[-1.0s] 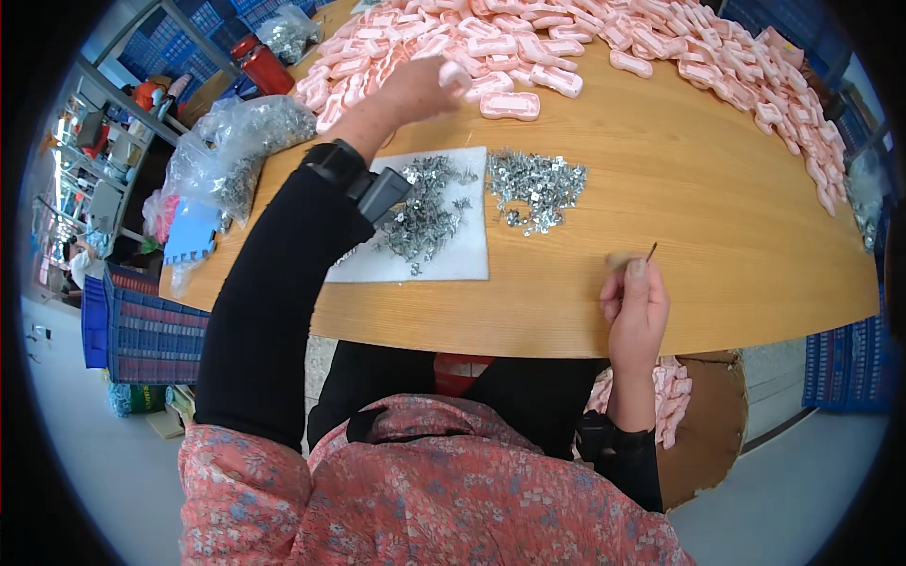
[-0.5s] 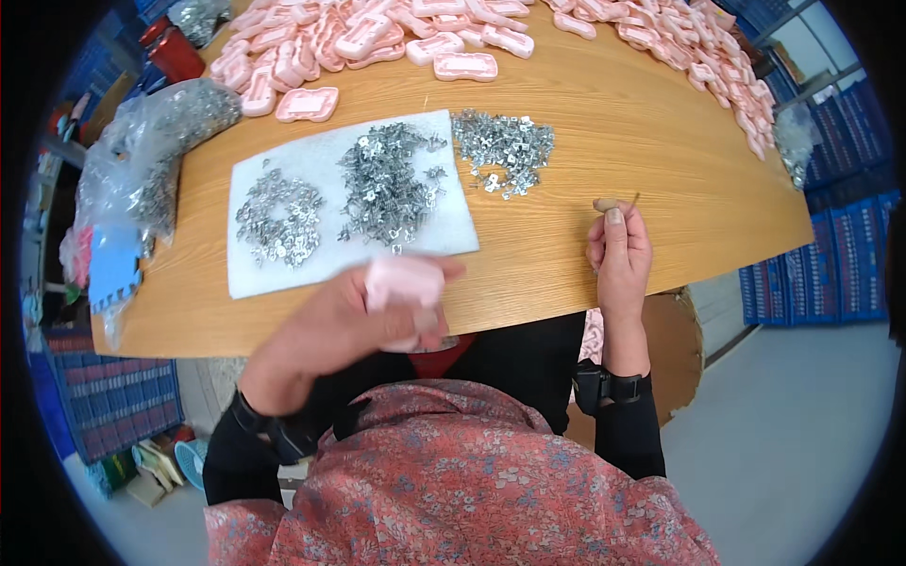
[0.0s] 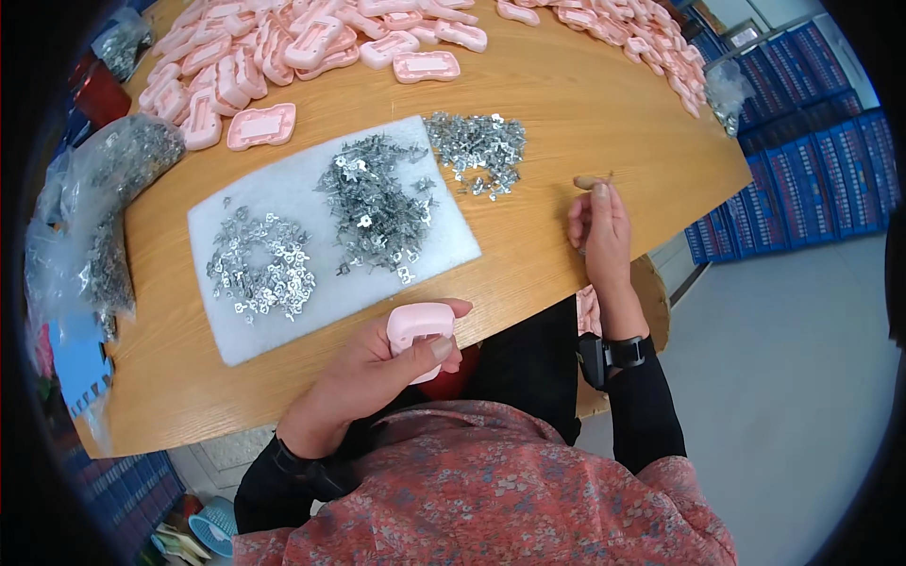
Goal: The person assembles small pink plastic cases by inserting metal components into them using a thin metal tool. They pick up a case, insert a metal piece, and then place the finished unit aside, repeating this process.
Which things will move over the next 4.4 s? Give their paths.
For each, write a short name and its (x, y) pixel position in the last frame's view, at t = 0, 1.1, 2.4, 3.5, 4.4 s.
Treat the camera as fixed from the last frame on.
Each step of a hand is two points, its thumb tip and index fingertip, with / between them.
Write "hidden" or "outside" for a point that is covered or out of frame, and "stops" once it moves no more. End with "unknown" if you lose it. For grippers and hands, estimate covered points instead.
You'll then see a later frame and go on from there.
pink plastic case: (420, 340) (412, 313) (454, 190) (448, 164) (465, 224)
thin metal tool: (609, 183) (531, 194) (531, 175) (540, 163) (554, 208)
small metal contact plate: hidden (496, 219) (501, 196) (512, 186) hidden
left hand: (446, 342)/(462, 311) (444, 307)/(445, 269) (491, 193)/(478, 161) (487, 174)/(468, 143) (513, 220)/(491, 185)
right hand: (601, 185)/(578, 181) (506, 220)/(510, 223) (515, 193)/(506, 184) (516, 185)/(513, 181) (524, 226)/(517, 220)

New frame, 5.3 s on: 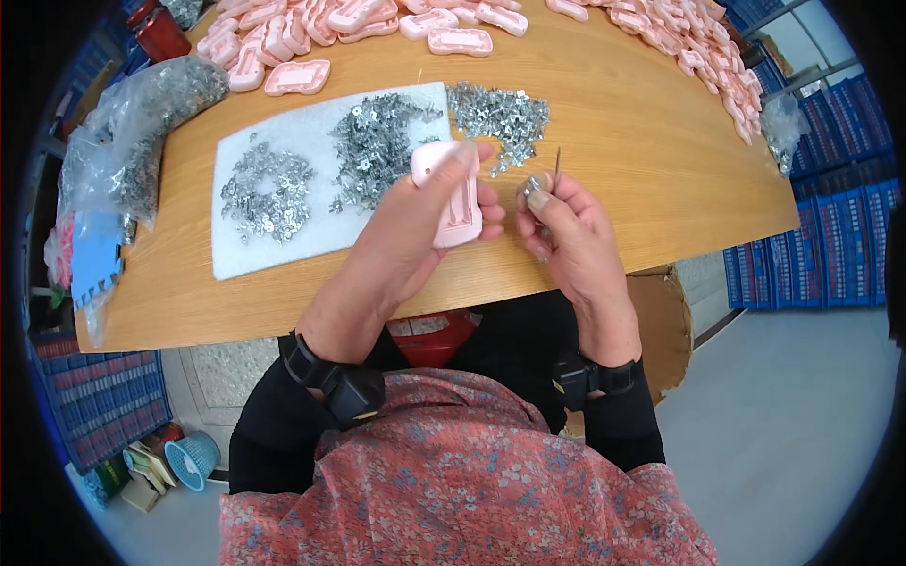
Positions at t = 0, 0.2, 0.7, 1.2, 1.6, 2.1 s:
pink plastic case: (449, 194) (455, 161) (454, 259) (449, 248) (455, 252) (460, 252)
thin metal tool: (555, 175) (532, 200) (528, 242) (513, 212) (488, 212) (513, 201)
small metal contact plate: (529, 188) (510, 214) (506, 272) (485, 222) hidden hidden
left hand: (460, 151)/(488, 154) (429, 118)/(473, 113) (466, 212)/(496, 209) (432, 199)/(477, 202) (440, 205)/(481, 209) (438, 203)/(481, 210)
right hand: (533, 193)/(516, 193) (517, 213)/(496, 205) (512, 272)/(500, 264) (496, 233)/(499, 223) (488, 231)/(496, 214) (487, 220)/(503, 202)

